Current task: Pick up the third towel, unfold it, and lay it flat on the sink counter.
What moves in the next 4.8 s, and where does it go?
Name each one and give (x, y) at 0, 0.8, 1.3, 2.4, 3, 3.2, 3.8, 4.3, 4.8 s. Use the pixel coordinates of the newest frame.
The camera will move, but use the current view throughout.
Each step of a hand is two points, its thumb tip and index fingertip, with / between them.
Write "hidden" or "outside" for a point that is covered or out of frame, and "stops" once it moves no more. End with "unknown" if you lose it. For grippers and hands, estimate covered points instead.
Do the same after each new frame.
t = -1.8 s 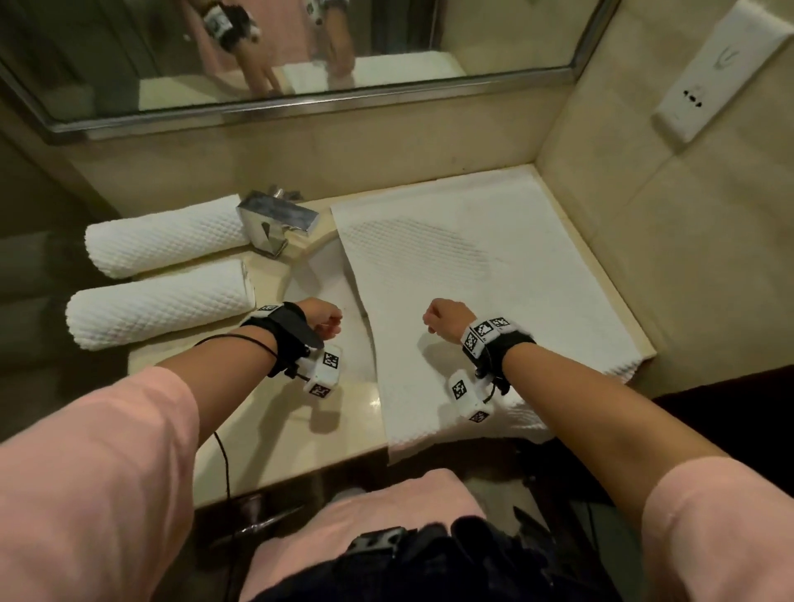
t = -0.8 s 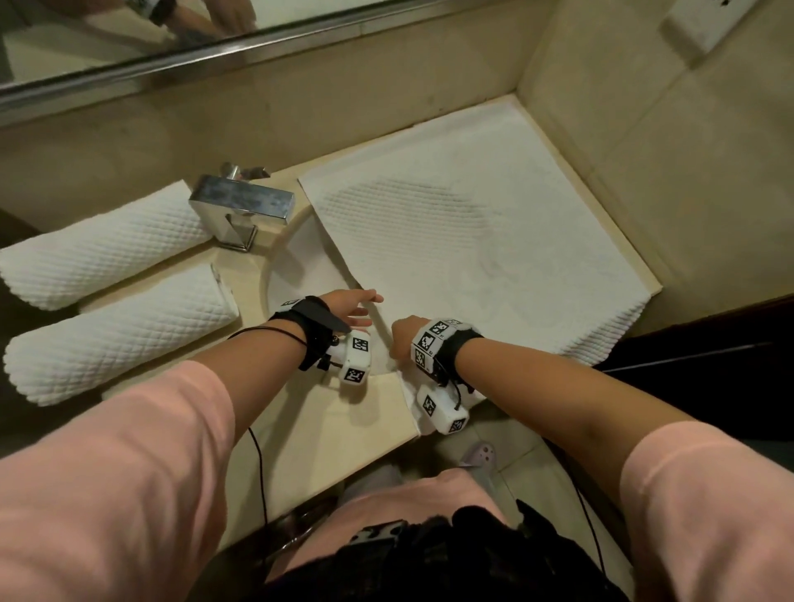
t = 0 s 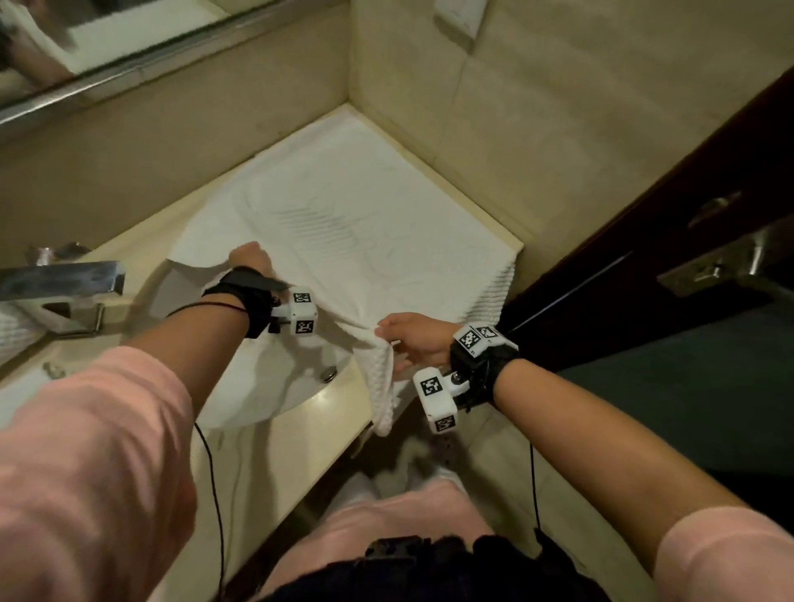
white textured towel: (360, 254) (405, 247) (406, 259) (399, 265) (385, 250) (390, 260) stops
left hand: (274, 253)/(265, 257) (348, 151)/(321, 108) (400, 128)/(388, 109) (293, 155)/(285, 145) (262, 123)/(258, 135) (263, 157)/(257, 156) stops
right hand: (375, 335)/(375, 340) (483, 235)/(486, 248) (496, 218)/(502, 219) (375, 133)/(368, 127) (353, 90)/(355, 95) (351, 114)/(353, 117) (350, 119)/(352, 121) (349, 115)/(362, 122) (350, 112)/(361, 123)

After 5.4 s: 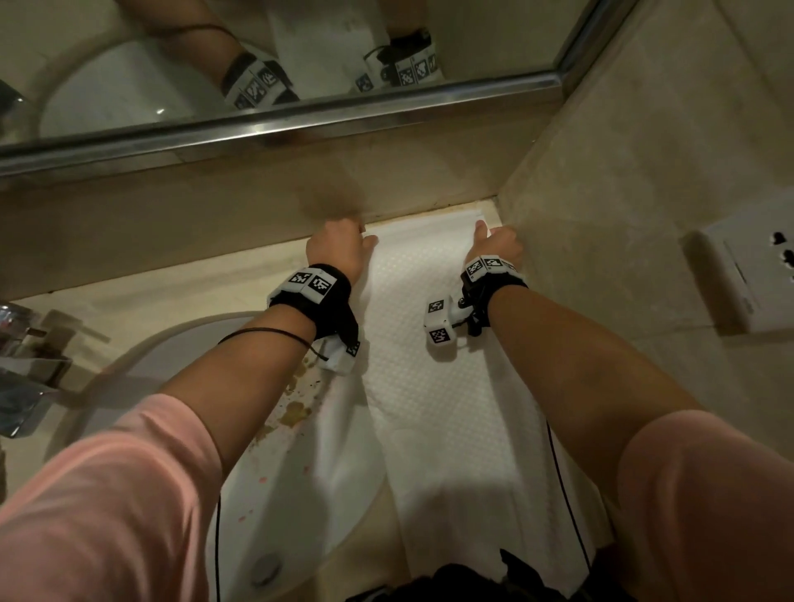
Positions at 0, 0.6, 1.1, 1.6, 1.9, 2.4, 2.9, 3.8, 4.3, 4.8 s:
white textured towel: (447, 391) (452, 390) (441, 392) (452, 416) (455, 420) (450, 412) (468, 433) (480, 459) stops
left hand: (372, 235)/(360, 234) (385, 218)/(385, 210) (419, 264)/(438, 247) (467, 312)/(472, 253) (487, 329)/(483, 261) (488, 330)/(483, 263) (532, 398)/(539, 396) (568, 555)/(582, 534) (560, 559)/(582, 534) (554, 547)/(561, 521)
right hand: (481, 220)/(490, 235) (483, 219)/(493, 233) (483, 219)/(499, 230) (519, 336)/(532, 339) (542, 393)/(538, 400) (553, 400)/(548, 414) (561, 468)/(570, 472) (595, 567)/(581, 569) (593, 569)/outside (589, 560)/(584, 558)

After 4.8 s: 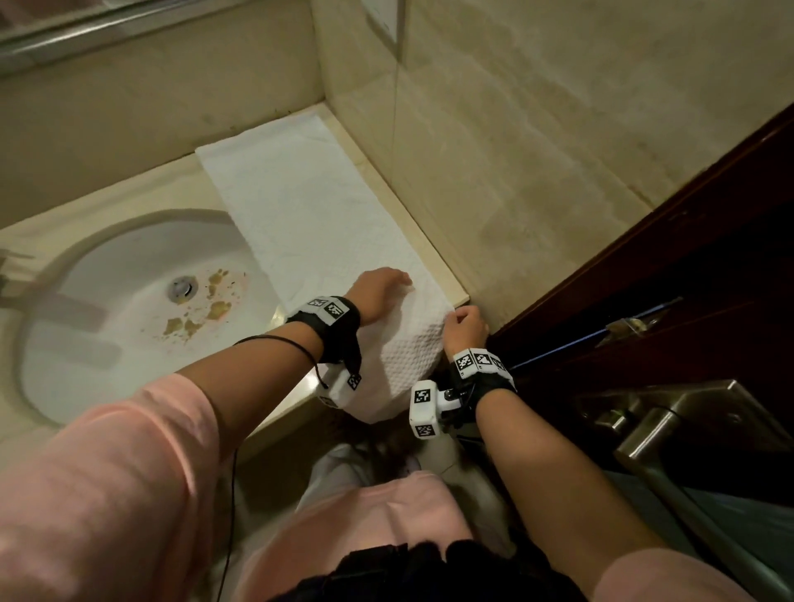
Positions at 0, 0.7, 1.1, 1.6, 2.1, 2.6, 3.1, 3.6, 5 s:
white textured towel: (335, 254) (341, 279) (327, 284) (317, 300) (330, 286) (335, 304) (338, 328) (342, 328) (331, 293)
left hand: (402, 290)/(409, 277) (316, 351)/(307, 371) (274, 356)/(255, 352) (287, 414)/(281, 432) (322, 434)/(303, 419) (319, 446)/(321, 426) (339, 465)/(348, 469) (357, 480)/(363, 483) (308, 464)/(318, 467)
right hand: (453, 315)/(451, 317) (441, 308)/(451, 313) (422, 332)/(434, 332) (416, 364)/(432, 350) (413, 388)/(431, 378) (424, 387)/(427, 394) (435, 439)/(433, 434) (465, 437)/(464, 432) (440, 397)/(445, 390)

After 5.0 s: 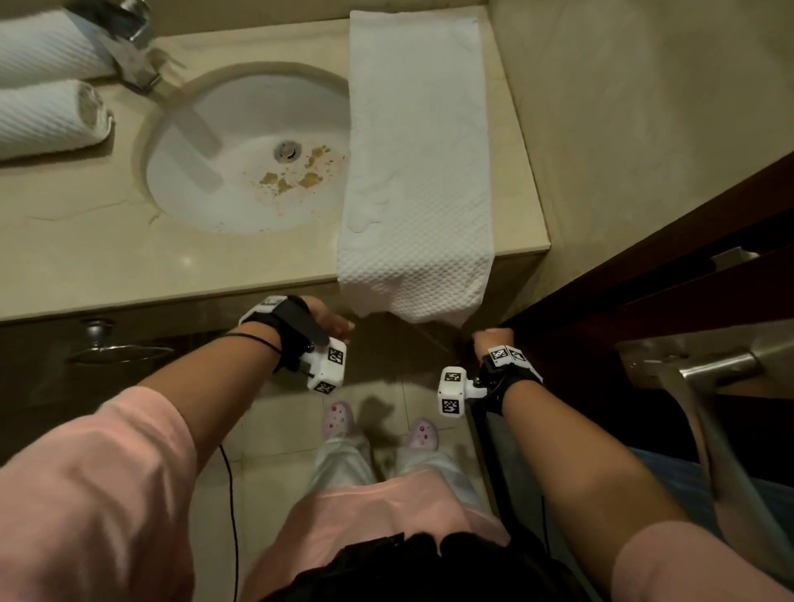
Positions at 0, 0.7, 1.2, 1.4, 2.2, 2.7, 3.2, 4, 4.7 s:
white textured towel: (418, 186) (411, 160) (408, 156) (398, 155) (403, 161) (404, 162) (410, 162) (403, 160) (417, 179)
left hand: (338, 330)/(345, 337) (360, 179)/(347, 204) (360, 182)/(341, 179) (363, 164)/(351, 167) (362, 126)/(334, 114) (392, 83)/(387, 59) (386, 47)/(378, 22) (363, 110)/(353, 100) (295, 210)/(286, 214)
right hand: (477, 334)/(484, 333) (432, 205)/(451, 180) (443, 200)/(476, 182) (407, 155)/(437, 131) (423, 144)/(448, 119) (418, 78)/(437, 59) (439, 53)/(458, 34) (491, 147)/(484, 140) (476, 284)/(484, 279)

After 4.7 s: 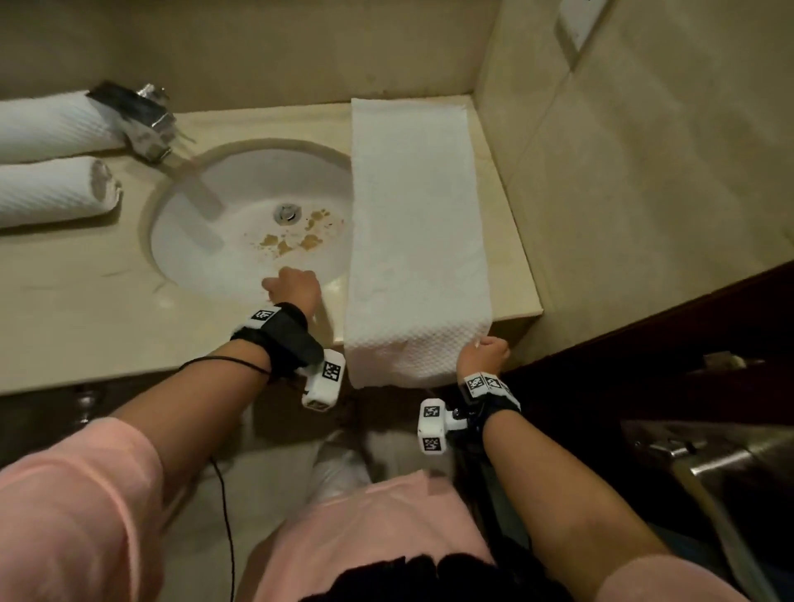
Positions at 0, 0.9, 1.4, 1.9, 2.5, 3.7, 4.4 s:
white textured towel: (418, 248) (418, 256) (419, 258) (415, 286) (424, 313) (426, 338) (420, 337)
left hand: (301, 279)/(291, 281) (355, 366)/(344, 364) (370, 371)/(365, 364) (372, 366)/(371, 390) (386, 434)/(363, 428) (355, 478)/(358, 478) (346, 494)/(339, 472)
right hand: (476, 348)/(482, 342) (462, 365)/(479, 359) (466, 385)/(477, 388) (484, 396)/(490, 411) (492, 424)/(496, 434) (510, 476)/(515, 481) (523, 476)/(517, 477)

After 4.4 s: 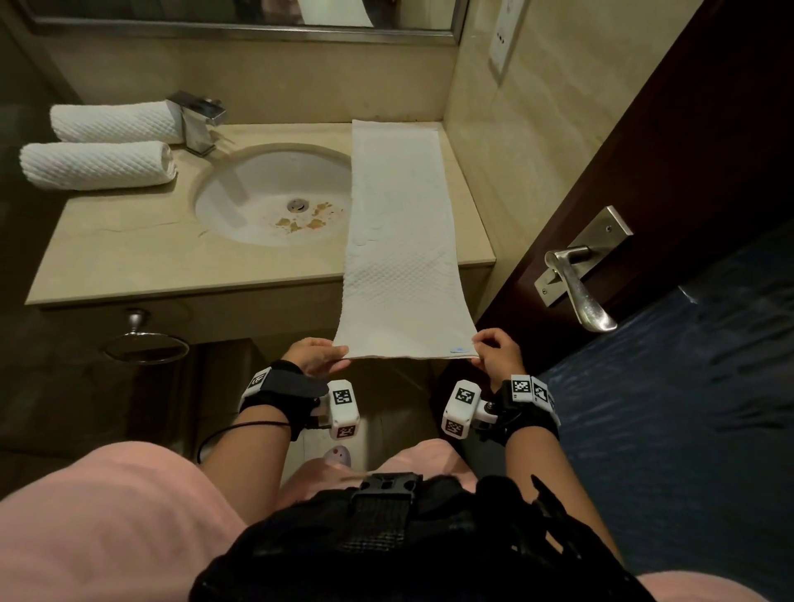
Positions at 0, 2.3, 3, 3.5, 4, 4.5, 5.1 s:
left hand: (347, 353)/(341, 344) (343, 346)/(343, 341) (344, 347)/(353, 345) (346, 344)/(358, 332) (348, 317)/(347, 330) (351, 309)/(347, 326) (357, 322)/(346, 331)
right hand: (478, 347)/(472, 341) (454, 349)/(454, 348) (459, 348)/(447, 342) (452, 352)/(446, 333) (445, 334)/(449, 331) (447, 319)/(455, 330) (449, 320)/(465, 320)

